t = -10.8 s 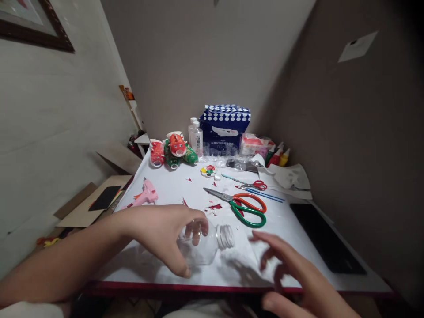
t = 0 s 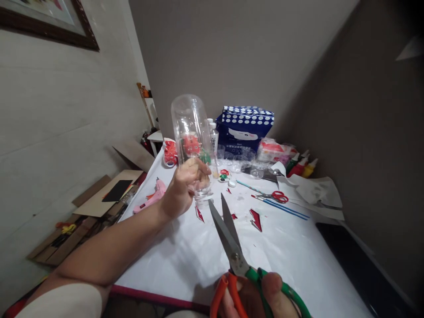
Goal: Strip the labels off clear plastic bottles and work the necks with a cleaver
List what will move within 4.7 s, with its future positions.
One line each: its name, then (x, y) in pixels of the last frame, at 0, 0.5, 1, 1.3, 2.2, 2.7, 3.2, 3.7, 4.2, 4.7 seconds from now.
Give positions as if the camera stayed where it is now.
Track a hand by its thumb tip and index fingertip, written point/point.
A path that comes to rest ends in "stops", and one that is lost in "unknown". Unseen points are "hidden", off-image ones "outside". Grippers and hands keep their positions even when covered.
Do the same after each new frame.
clear empty plastic bottle: (193, 146) (190, 142) (203, 153) (188, 144) (217, 174) (214, 175) (220, 178) (215, 179) (220, 179) (219, 178)
large red and green scissors: hidden hidden (238, 265) (256, 250) (279, 216) stops
white plastic neck ring: (203, 194) (207, 193) (213, 206) (206, 193) (225, 218) (228, 221) (228, 229) (251, 258) hidden hidden
white paper tissue: (313, 190) (313, 190) (313, 190) (313, 190) (313, 190) (313, 190) (313, 190) (313, 190) (310, 184) (314, 160)
left hand: (201, 168)/(206, 173) (202, 168)/(200, 173) (206, 170)/(209, 177) (193, 157)/(201, 167) (224, 196)/(224, 194) (224, 195)/(224, 193) (222, 193)/(229, 199) (218, 184)/(225, 194) (226, 185)/(229, 197) (222, 184)/(222, 196)

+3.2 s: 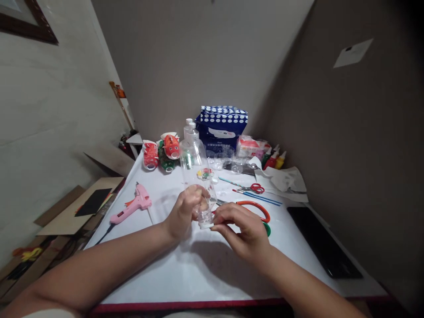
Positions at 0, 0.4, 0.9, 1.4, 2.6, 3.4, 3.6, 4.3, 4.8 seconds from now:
clear empty plastic bottle: (197, 177) (192, 178) (198, 178) (198, 177) (186, 176) (186, 175) (194, 177) (182, 177) (184, 173)
white plastic neck ring: (206, 225) (229, 249) hidden hidden hidden hidden hidden hidden hidden
white paper tissue: (282, 179) (282, 179) (279, 175) (281, 154) (203, 208) (212, 204) (229, 198) (208, 208) (217, 198)
left hand: (200, 192)/(208, 197) (195, 183)/(204, 192) (203, 183)/(208, 195) (201, 182)/(202, 194) (195, 173)/(201, 185) (209, 193)/(205, 185) (190, 172)/(195, 171) (182, 181)/(187, 164) (184, 168)/(187, 161)
right hand: (215, 226)/(216, 228) (235, 238)/(233, 246) (277, 185)/(274, 182) (291, 148)/(294, 148) (219, 218)/(210, 205) (218, 202)/(207, 211) (220, 206)/(212, 202) (213, 229)/(205, 230) (220, 214)/(209, 192)

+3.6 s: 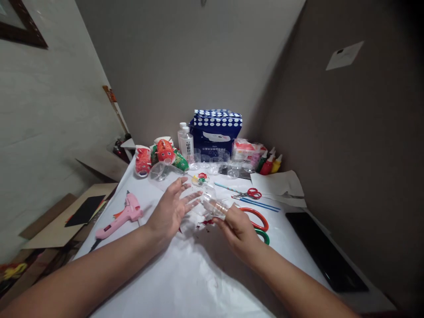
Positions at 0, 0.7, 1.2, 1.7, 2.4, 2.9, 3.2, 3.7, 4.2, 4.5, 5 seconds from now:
clear empty plastic bottle: (185, 187) (171, 189) (175, 183) (174, 190) (179, 194) (181, 195) (179, 194) (182, 197) stops
white paper tissue: (222, 212) (193, 232) (208, 210) (217, 235) (215, 237) (205, 236) (213, 237) (205, 236) (209, 230) (206, 235) (202, 234)
left hand: (181, 182)/(187, 180) (170, 195)/(176, 175) (172, 180)/(177, 171) (169, 188)/(174, 169) (176, 182)/(174, 175) (177, 177)/(174, 175) (175, 179)/(176, 173) (175, 175)/(177, 174) (173, 175)/(177, 171) (175, 178)/(178, 174) (176, 175)/(181, 174)
right hand: (214, 219)/(206, 214) (205, 251)/(197, 249) (214, 226)/(202, 202) (213, 247)/(214, 257) (211, 237)/(220, 247) (210, 227)/(195, 226) (211, 232)/(213, 239) (210, 224)/(197, 226) (208, 233)/(197, 226) (213, 226)/(198, 227) (209, 227)/(195, 225)

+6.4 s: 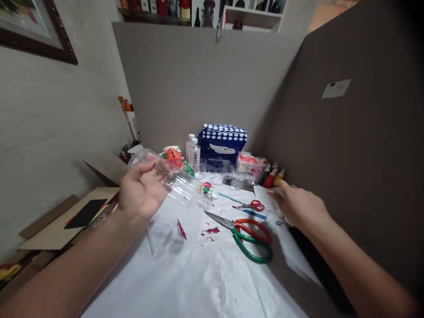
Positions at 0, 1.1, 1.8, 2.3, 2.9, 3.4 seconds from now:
clear empty plastic bottle: (171, 179) (184, 178) (185, 171) (185, 171) (185, 171) hidden
labelled plastic bottle with white cap: (194, 155) (194, 155) (194, 155) (193, 155) (194, 146) (160, 161)
left hand: (154, 163)/(159, 161) (197, 240)/(206, 233) (185, 233)/(185, 215) (190, 236)/(186, 215) (189, 247)/(193, 224) (165, 186)/(130, 139)

